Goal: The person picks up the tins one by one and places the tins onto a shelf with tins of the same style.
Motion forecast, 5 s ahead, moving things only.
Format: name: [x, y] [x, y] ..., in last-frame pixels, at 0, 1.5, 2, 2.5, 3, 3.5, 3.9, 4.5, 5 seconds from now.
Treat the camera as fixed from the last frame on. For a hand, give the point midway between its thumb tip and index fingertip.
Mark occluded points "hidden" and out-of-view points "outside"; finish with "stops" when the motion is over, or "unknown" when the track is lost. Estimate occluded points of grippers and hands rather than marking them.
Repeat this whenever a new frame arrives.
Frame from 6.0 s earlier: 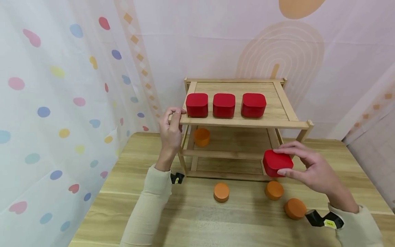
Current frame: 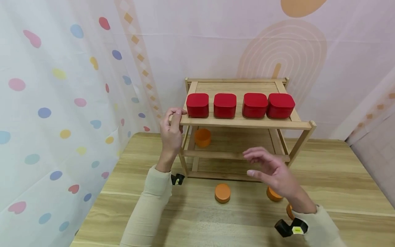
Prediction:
orange round tin: [223, 193] [223, 193] [222, 193] [222, 194] [220, 188] [221, 177] [221, 167] [222, 148] [222, 143]
right hand: [238, 166] [211, 197] [211, 198] [211, 199] [211, 197] [212, 185] [211, 176] [210, 154] [210, 148]

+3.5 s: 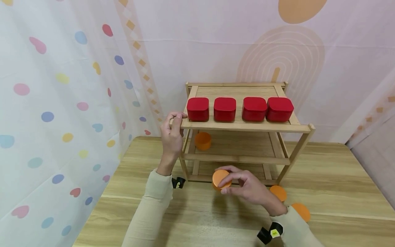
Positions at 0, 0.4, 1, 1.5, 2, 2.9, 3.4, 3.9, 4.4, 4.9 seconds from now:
orange round tin: [222, 180] [222, 170] [222, 151] [222, 145] [221, 143] stops
right hand: [212, 188] [211, 178] [211, 157] [210, 151] [211, 148] [211, 147] [218, 150] [232, 164] [251, 175] [272, 182]

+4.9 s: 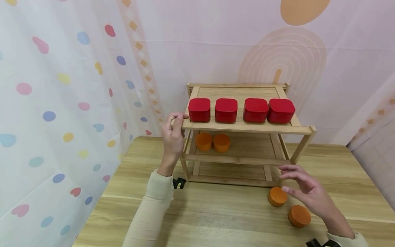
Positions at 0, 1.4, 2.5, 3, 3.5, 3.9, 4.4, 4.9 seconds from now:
orange round tin: [299, 216] [299, 216] [299, 215] [299, 214] [299, 213] [299, 212] [300, 207] [296, 203]
right hand: [273, 183] [290, 213] [291, 221] [292, 221] [293, 219] [293, 217] [294, 213] [291, 208]

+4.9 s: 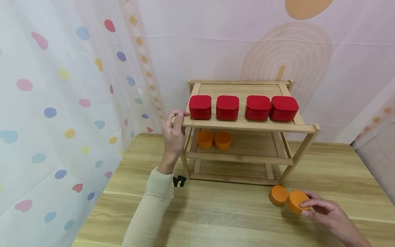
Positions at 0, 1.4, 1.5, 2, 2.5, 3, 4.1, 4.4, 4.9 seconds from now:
orange round tin: [298, 202] [276, 183] [274, 179] [258, 159] [247, 148] [244, 142] stops
right hand: [292, 208] [270, 191] [267, 188] [250, 167] [238, 153] [234, 147] [235, 146] [234, 146] [242, 144]

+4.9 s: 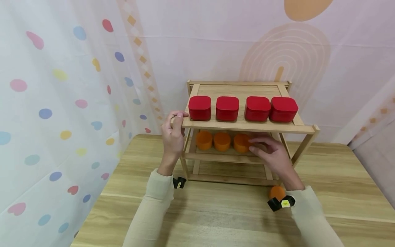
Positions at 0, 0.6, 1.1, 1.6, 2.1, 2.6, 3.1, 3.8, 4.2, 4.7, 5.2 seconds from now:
right hand: [241, 145] [257, 170] [273, 186] [281, 193] [273, 198] [269, 200] [267, 201] [267, 200] [267, 200] [265, 199] [266, 197]

